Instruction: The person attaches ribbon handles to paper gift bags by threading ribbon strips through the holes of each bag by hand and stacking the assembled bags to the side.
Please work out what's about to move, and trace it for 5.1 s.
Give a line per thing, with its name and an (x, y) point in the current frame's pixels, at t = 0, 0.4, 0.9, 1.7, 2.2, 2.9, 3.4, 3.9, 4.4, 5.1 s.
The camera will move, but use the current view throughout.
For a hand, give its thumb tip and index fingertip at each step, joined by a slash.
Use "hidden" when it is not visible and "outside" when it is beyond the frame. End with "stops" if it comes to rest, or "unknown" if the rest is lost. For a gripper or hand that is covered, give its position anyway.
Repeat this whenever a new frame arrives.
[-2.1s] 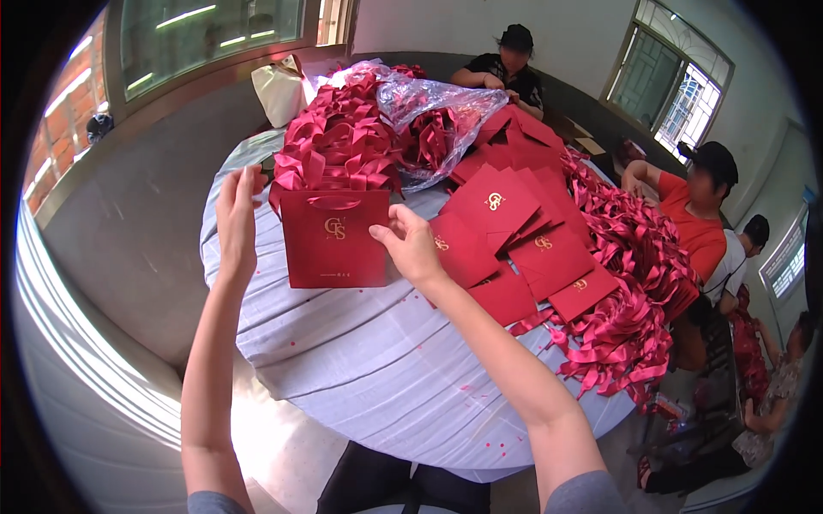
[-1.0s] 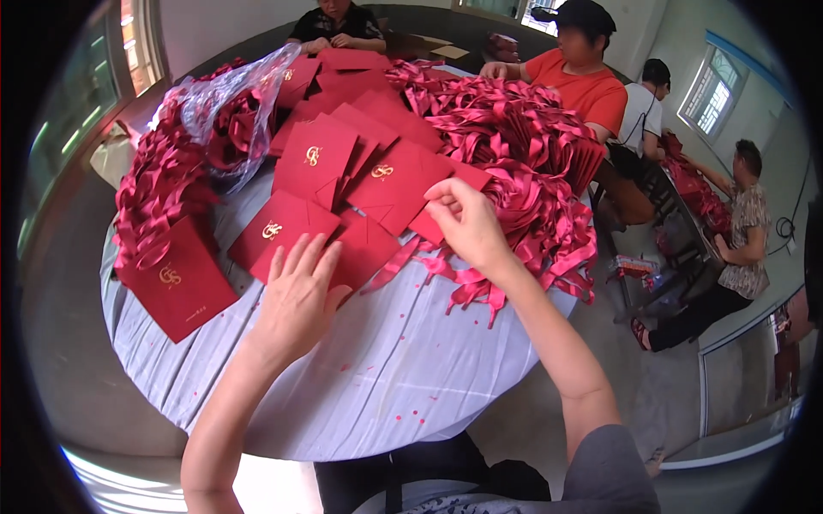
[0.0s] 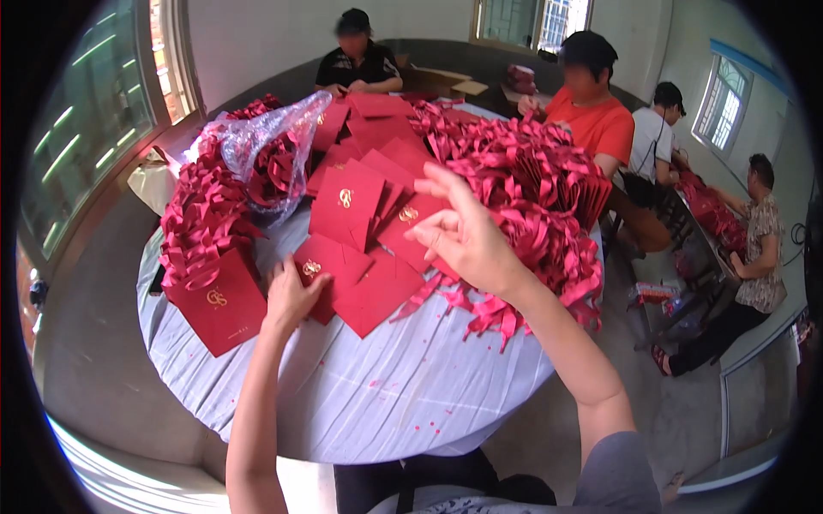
red paper gift bag with gold logo: (329, 272) (329, 269) (431, 405) (421, 428) (434, 430) (455, 340) (390, 323) (355, 310) (324, 324) (313, 333)
pink satin ribbon strip: hidden hidden hidden hidden hidden hidden hidden (450, 299) (420, 303) (363, 309)
left hand: (326, 277)/(287, 253) (293, 249)/(286, 231) (360, 359)/(371, 348) (345, 360)/(357, 345) (350, 364)/(360, 360) (345, 319)/(356, 301) (314, 309)/(322, 297) (298, 305)/(307, 289) (306, 300)/(315, 285) (325, 314)/(326, 292)
right hand: (418, 230)/(430, 168) (416, 310)/(411, 277) (431, 354)/(417, 333) (417, 347)/(424, 335) (444, 347)/(449, 341) (493, 303)/(491, 272) (482, 296)/(482, 287) (448, 308)/(457, 298) (360, 274)/(360, 269) (350, 306)/(354, 300)

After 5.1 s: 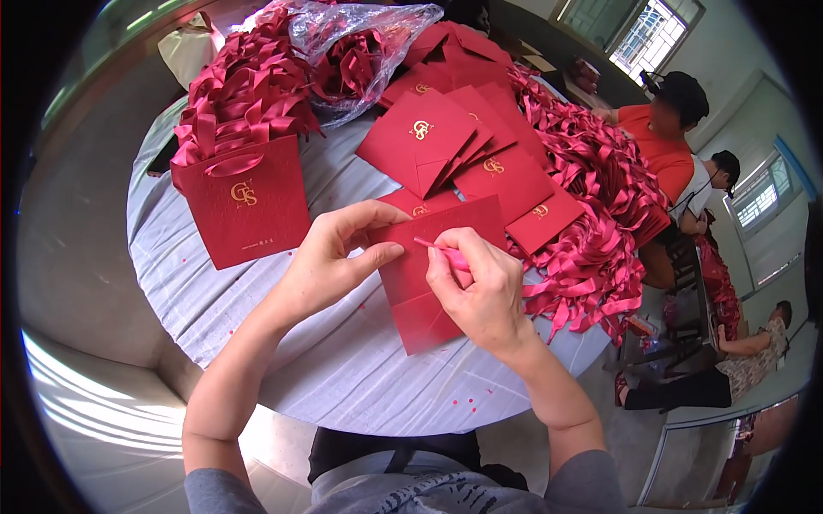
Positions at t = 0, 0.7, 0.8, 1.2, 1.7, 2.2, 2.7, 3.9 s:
red paper gift bag with gold logo: (422, 280) (451, 242) (450, 241) (442, 271) (477, 290) (484, 291) (490, 284) (468, 270)
pink satin ribbon strip: (453, 258) (459, 278) (462, 281) (470, 269) (490, 310) (496, 311) (473, 298) (438, 216)
left hand: (401, 250)/(407, 223) (409, 259)/(419, 228) (409, 263)/(421, 232) (418, 267)/(434, 241) (438, 274)/(461, 248) (448, 282)/(458, 264) (449, 285)/(472, 261) (440, 258)/(446, 237)
right hand: (436, 250)/(446, 245) (439, 262)/(454, 269) (439, 266)/(453, 271) (445, 265)/(464, 249) (469, 246)/(475, 260) (458, 222)/(455, 235) (419, 146)/(412, 158) (457, 274)/(485, 254)

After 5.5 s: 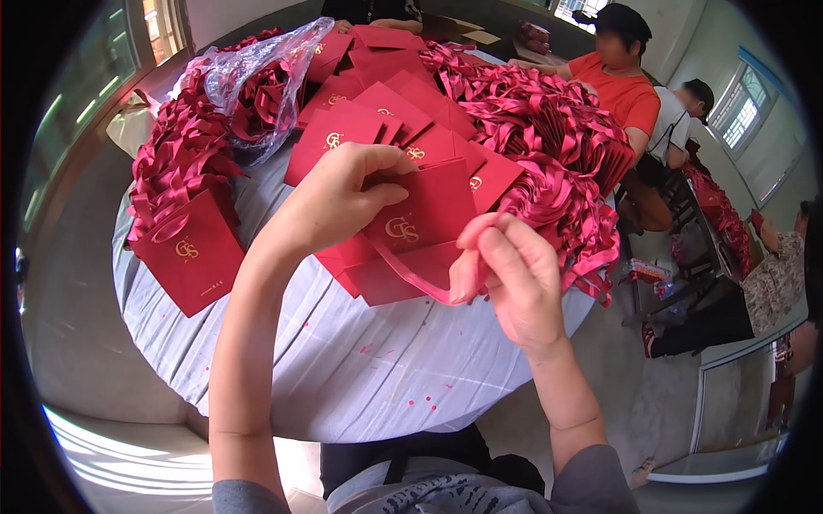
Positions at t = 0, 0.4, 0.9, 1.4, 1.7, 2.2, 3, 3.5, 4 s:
red paper gift bag with gold logo: (411, 235) (424, 253) (434, 256) (452, 260) (458, 258) (461, 269) (464, 273) (472, 267) (458, 274)
pink satin ribbon strip: (422, 283) (446, 302) (457, 308) (452, 313) (450, 301) (461, 306) (467, 302) (462, 260) (454, 207)
left hand: (398, 195)/(408, 173) (424, 215)/(441, 195) (427, 228)/(439, 206) (436, 242)/(457, 220) (440, 244)/(461, 222) (437, 244)/(464, 220) (443, 251)/(460, 231) (441, 255)/(461, 239) (434, 252)/(450, 240)
right hand: (496, 229)/(464, 250) (460, 234)/(452, 266) (466, 237)/(466, 275) (471, 244)/(469, 275) (462, 246)/(470, 260) (481, 231)/(490, 210) (467, 231)/(467, 236) (448, 159)/(443, 163) (485, 113)/(469, 119)

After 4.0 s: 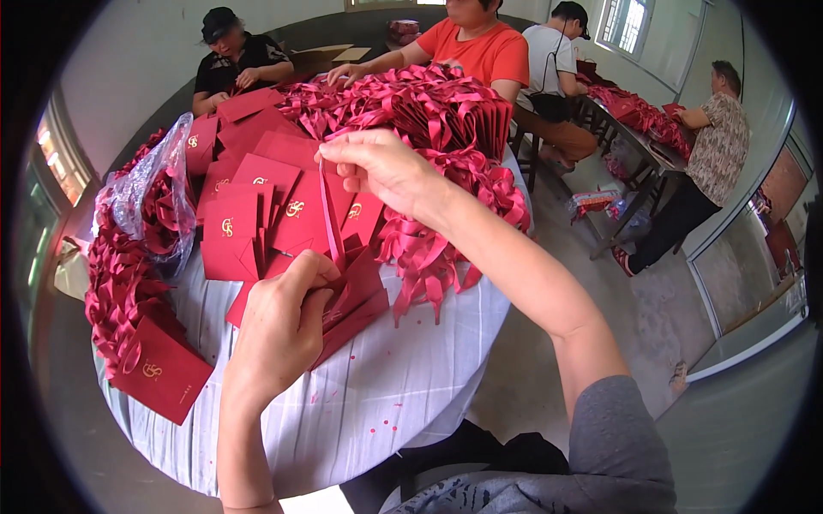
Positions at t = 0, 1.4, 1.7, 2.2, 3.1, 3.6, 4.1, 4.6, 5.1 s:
red paper gift bag with gold logo: (347, 306) (337, 350) (343, 369) (344, 384) (311, 352) (316, 366) (300, 366) (309, 366) (312, 363)
pink satin ribbon strip: (334, 244) (313, 318) (317, 335) (320, 341) (226, 304) (277, 307) (281, 302) (278, 332) (271, 332)
left hand: (319, 296)/(327, 280) (250, 343)/(240, 337) (272, 334)/(294, 353) (288, 334)/(282, 344) (280, 344)/(281, 330) (269, 361)/(241, 328) (251, 360)/(240, 345) (252, 371)/(252, 357) (240, 379)/(237, 373)
right hand: (323, 149)/(316, 159) (323, 265)/(326, 274) (321, 289)/(327, 291) (326, 308)/(338, 309) (224, 295)/(225, 281) (317, 314)/(310, 290) (311, 321)/(299, 293) (326, 336)/(319, 306) (342, 324)/(337, 305)

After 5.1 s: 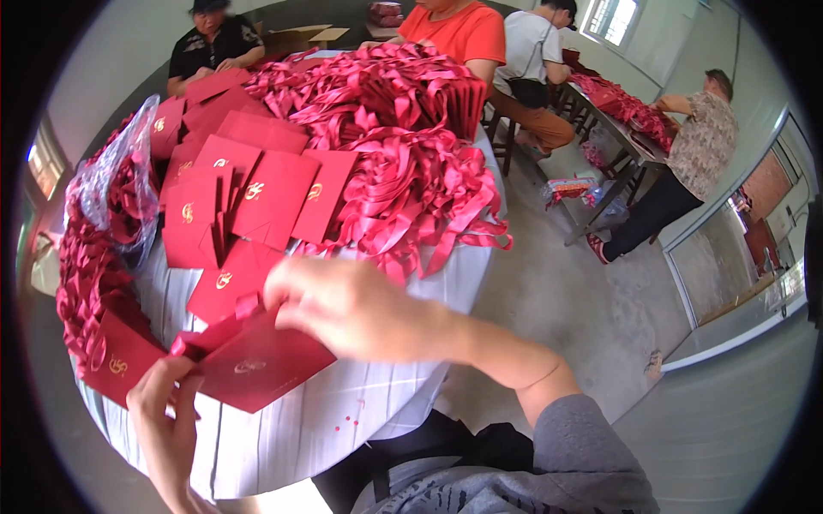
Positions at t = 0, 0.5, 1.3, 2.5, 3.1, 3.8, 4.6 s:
red paper gift bag with gold logo: (260, 362) (242, 335) (194, 337) (203, 321) (219, 323) (216, 321) (222, 313)
pink satin ribbon strip: (216, 330) (175, 323) hidden hidden (185, 265) (188, 270) (196, 267)
pink satin ribbon strip: hidden (361, 288) (304, 305) (292, 334) (203, 340) (237, 360) (227, 349)
left hand: (192, 381)/(188, 375) (184, 344)/(180, 340) (151, 347)/(148, 346) (160, 342)/(165, 331) (185, 349)/(187, 334) (203, 358)/(189, 339) (208, 360)/(194, 338)
right hand: (287, 320)/(280, 299) (349, 260)/(357, 250) (282, 275)/(283, 262) (228, 285)/(227, 288) (206, 346)/(225, 345) (213, 356)/(226, 356) (219, 354)/(230, 352)

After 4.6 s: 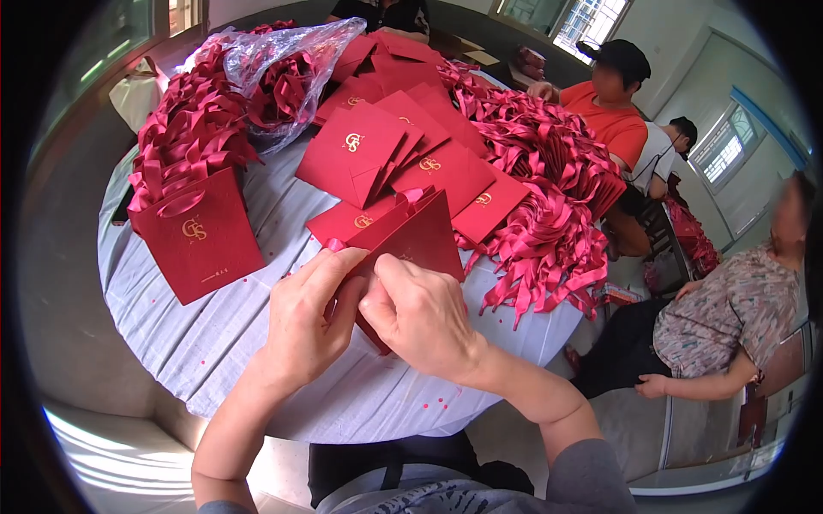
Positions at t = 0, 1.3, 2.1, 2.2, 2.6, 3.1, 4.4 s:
red paper gift bag with gold logo: (409, 252) (403, 323) (445, 312) (448, 310) (430, 313) (425, 306) (422, 320)
pink satin ribbon strip: (409, 198) hidden (375, 274) (376, 271) (370, 268) (470, 237) (370, 266)
pink satin ribbon strip: (386, 285) (451, 340) (439, 347) (439, 344) (448, 341) (425, 303) (414, 245)
left hand: (353, 284)/(361, 256) (381, 293)/(386, 261) (403, 316)/(409, 305) (400, 314)/(407, 300) (396, 311)/(408, 289) (380, 309)/(413, 242) (389, 310)/(395, 296)
right hand: (371, 284)/(389, 290) (409, 291)/(412, 272) (398, 248)/(397, 251) (382, 247)/(379, 247) (437, 237)/(457, 215) (434, 314)/(443, 303) (405, 263)/(429, 258)

